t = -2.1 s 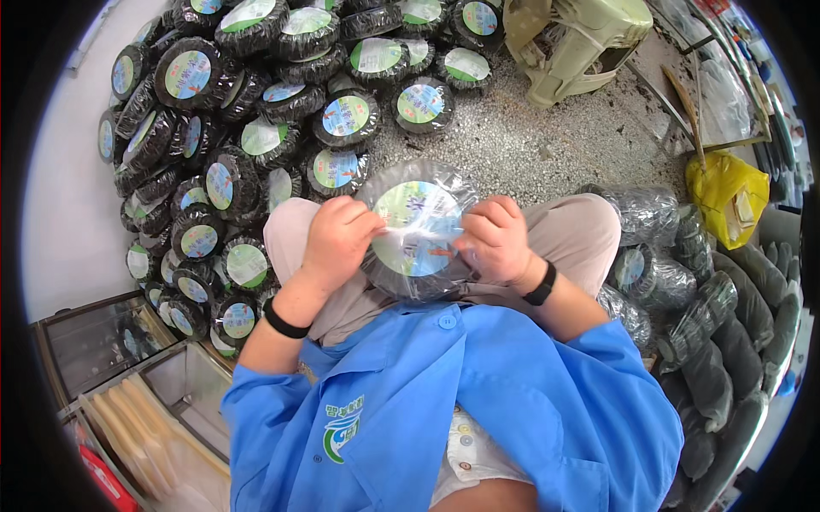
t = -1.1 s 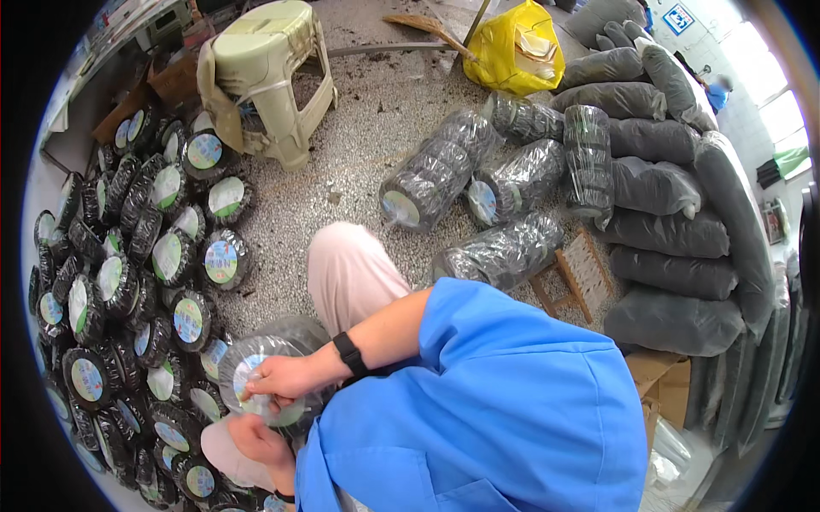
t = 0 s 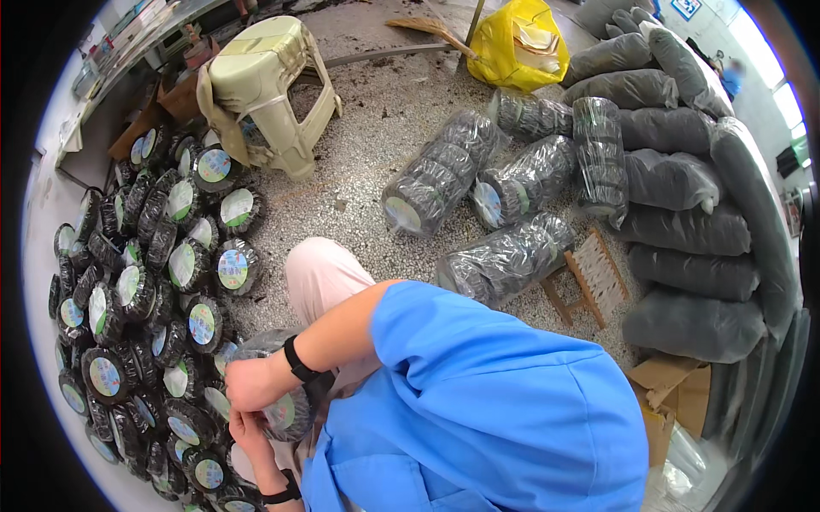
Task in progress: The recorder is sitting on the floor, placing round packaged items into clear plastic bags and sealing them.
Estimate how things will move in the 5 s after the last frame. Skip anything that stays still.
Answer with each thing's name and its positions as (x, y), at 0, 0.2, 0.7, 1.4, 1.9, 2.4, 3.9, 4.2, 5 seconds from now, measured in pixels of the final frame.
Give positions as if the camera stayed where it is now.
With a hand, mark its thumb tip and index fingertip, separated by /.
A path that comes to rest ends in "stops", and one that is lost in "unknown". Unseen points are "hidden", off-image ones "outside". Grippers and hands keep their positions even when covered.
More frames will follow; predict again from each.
clear plastic bag: hidden hidden hidden hidden hidden (563, 405) outside (269, 510) (263, 370)
left hand: (240, 402)/(253, 405) (253, 414)/(261, 420) (217, 421)/(232, 390) outside (514, 396)/(522, 391) (536, 396)/(549, 394) outside (275, 507)/outside (289, 443)/(311, 426)
right hand: (252, 404)/(251, 398) (272, 414)/(271, 407) (268, 372)/(249, 330) (257, 359)/(263, 365) (217, 425)/(216, 418) (269, 501)/(270, 498) (260, 502)/outside (249, 505)/(237, 499) (192, 275)/(172, 242)

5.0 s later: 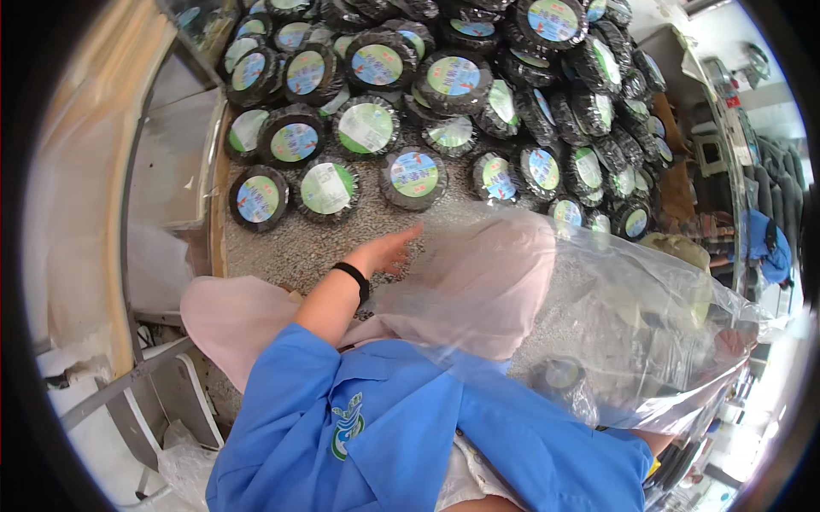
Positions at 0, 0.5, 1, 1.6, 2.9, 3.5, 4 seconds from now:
clear plastic bag: (583, 314) (481, 252) (320, 256) (261, 260) (326, 236) (294, 237) (300, 255)
round seaweed pack, green label: (327, 188) (327, 188) (327, 188) (337, 190) (367, 191) (310, 250) (323, 263)
round seaweed pack, blue label: (293, 141) (293, 141) (293, 141) (293, 141) (293, 141) (293, 141) (305, 208)
left hand: (420, 228)/(410, 244) (373, 203)/(369, 210) (207, 278)/(210, 281) (285, 394)/(299, 385) (407, 293)/(425, 274) (266, 255)/(261, 231) (244, 240)/(235, 224)
right hand: (678, 332)/(691, 319) (630, 161)/(647, 145) (451, 249)/(453, 254) (337, 174)/(358, 150) (389, 199)/(385, 200) (276, 146)/(268, 131) (331, 204)/(330, 171)

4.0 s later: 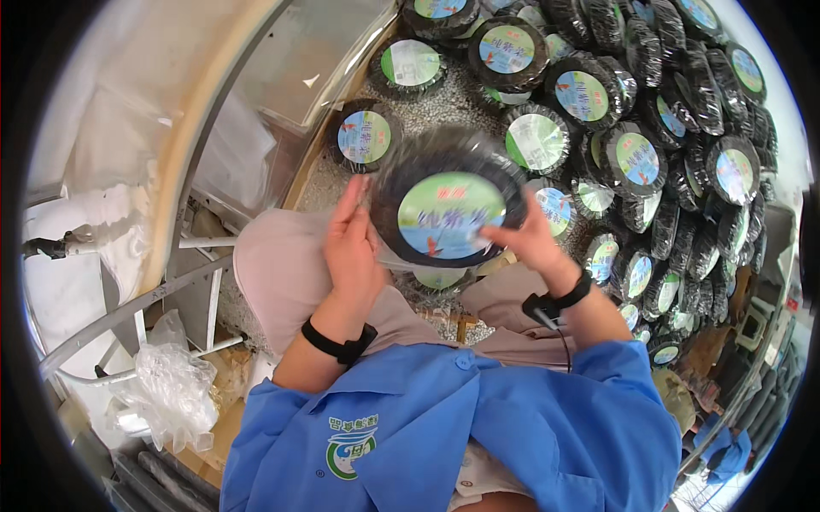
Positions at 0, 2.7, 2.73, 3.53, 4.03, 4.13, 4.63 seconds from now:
clear plastic bag: (429, 262) (467, 316) (470, 317) (519, 384) (503, 350) (512, 354) (485, 434)
round seaweed pack, green label: (534, 141) (507, 140) (509, 145) (535, 400) (539, 359) (553, 374) hidden
round seaweed pack, blue label: (551, 211) (551, 211) (551, 211) (551, 211) (516, 202) (524, 204) (509, 388)
left hand: (372, 209)/(366, 181) (407, 344)/(407, 286) (412, 343)/(412, 281) (464, 392)/(491, 327) (402, 413)/(400, 333) (424, 399)/(422, 312) (455, 434)/(465, 373)
right hand: (487, 228)/(497, 186) (523, 148)/(543, 147) (521, 147)/(545, 144) (482, 355)/(466, 327) (530, 214)/(534, 219) (542, 209)/(561, 204) (534, 390)/(546, 371)

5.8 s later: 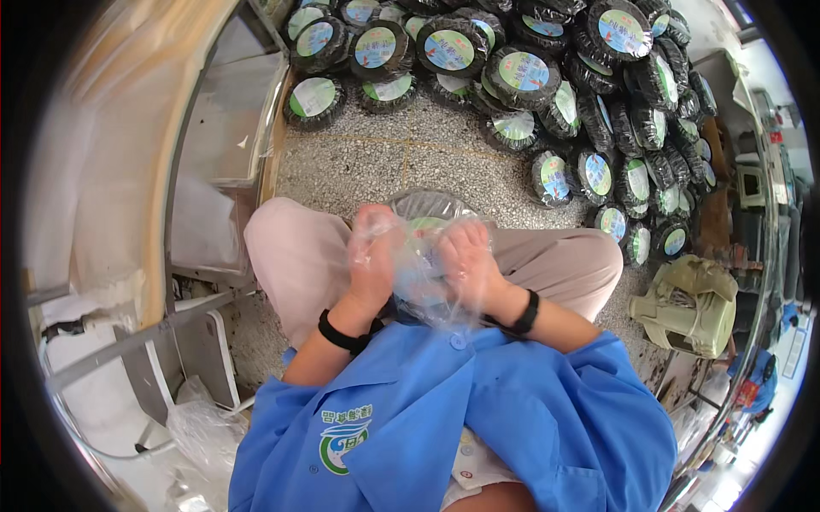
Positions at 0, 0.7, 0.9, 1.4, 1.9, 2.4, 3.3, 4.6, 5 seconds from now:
clear plastic bag: (427, 256) (444, 245) (442, 252) (440, 267) (439, 243) (450, 243) (445, 271) hidden hidden
stack of flat plastic bags: hidden hidden hidden hidden hidden hidden hidden (284, 434) (315, 432)
round seaweed pack, blue label: (427, 259) (439, 259) (438, 260) (437, 268) (434, 243) (441, 239) (432, 268) hidden hidden
left hand: (392, 229)/(401, 224) (439, 220)/(446, 218) (450, 227)/(443, 213) (418, 233)/(420, 209) (400, 208)/(400, 207) (464, 268)/(460, 254) (421, 221)/(429, 206) (260, 313)/(258, 308) (341, 399)/(322, 418)
right hand: (430, 290)/(430, 232) (491, 194)/(472, 221) (455, 232)/(441, 205) (454, 262)/(443, 252) (472, 252)/(472, 236) (427, 272)/(421, 256) (439, 227)/(447, 217) (590, 319)/(586, 286) (478, 230)/(464, 218)

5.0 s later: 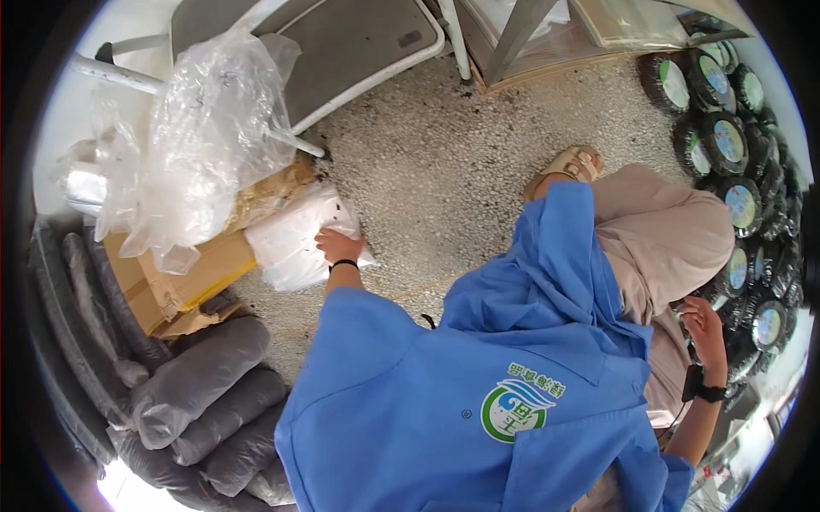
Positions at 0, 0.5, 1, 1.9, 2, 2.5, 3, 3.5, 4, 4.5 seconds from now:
clear plastic bag: (305, 234) (372, 185) (686, 145) (697, 363) (695, 379) (685, 410) (730, 360) (762, 348) (737, 306) (749, 243)
stack of flat plastic bags: (305, 239) (370, 195) (631, 193) hidden hidden hidden hidden hidden hidden hidden
round seaweed pack, blue label: (733, 266) (733, 266) (733, 266) (733, 266) (733, 266) (733, 266) (733, 266) (733, 266) (733, 266) (747, 246)
left hand: (362, 238)/(321, 231) (417, 157)/(404, 158) (704, 219)/(702, 186) (682, 259)/(695, 250) (709, 310)/(735, 313) (694, 376)/(713, 385) (728, 362)/(721, 358) unknown
right hand: (686, 316)/(687, 300) (680, 343)/(683, 330) (750, 366)/(743, 304) (667, 438)/(687, 426) (662, 441)/(682, 429) (682, 446)/(690, 440) (720, 363)/(716, 360) (725, 396)/(729, 393) (706, 311)/(726, 310) (735, 266)/(755, 258)

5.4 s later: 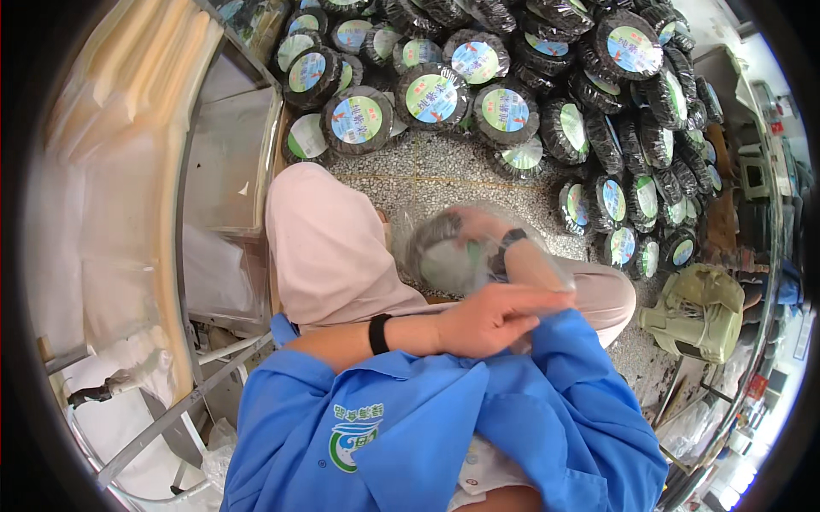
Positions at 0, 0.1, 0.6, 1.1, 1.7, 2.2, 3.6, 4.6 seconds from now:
clear plastic bag: (468, 252) (453, 250) (410, 186) (404, 207) (404, 235) (395, 228) (476, 217) (477, 198)
round seaweed pack, blue label: (448, 252) (436, 256) (417, 195) (412, 236) hidden hidden hidden hidden
round seaweed pack, blue label: (432, 97) (432, 97) (445, 104) (407, 194) (383, 210) hidden hidden hidden
round seaweed pack, blue label: (356, 119) (356, 119) (356, 119) (356, 119) (356, 119) (395, 150) hidden hidden
round seaweed pack, blue and green labels: (505, 111) (505, 111) (505, 111) (505, 111) (505, 111) (505, 111) (478, 224) (480, 192)
round seaweed pack, blue label: (475, 60) (475, 60) (475, 60) (475, 60) (475, 60) (475, 60) (475, 60) (451, 63)
left hand: (532, 322)/(570, 296) (482, 273)/(498, 233) (378, 208)/(373, 175) (369, 189)/(363, 158) (404, 254)/(416, 220) (342, 206)/(330, 176) (404, 217)/(406, 177) (414, 273)/(426, 226)
right hand: (455, 232)/(449, 211) (445, 245)/(434, 233) (463, 109)/(456, 110) (442, 211)/(440, 184) (389, 133)/(395, 149) (441, 172)/(431, 153) (522, 249)/(525, 226) (466, 79)/(472, 78)

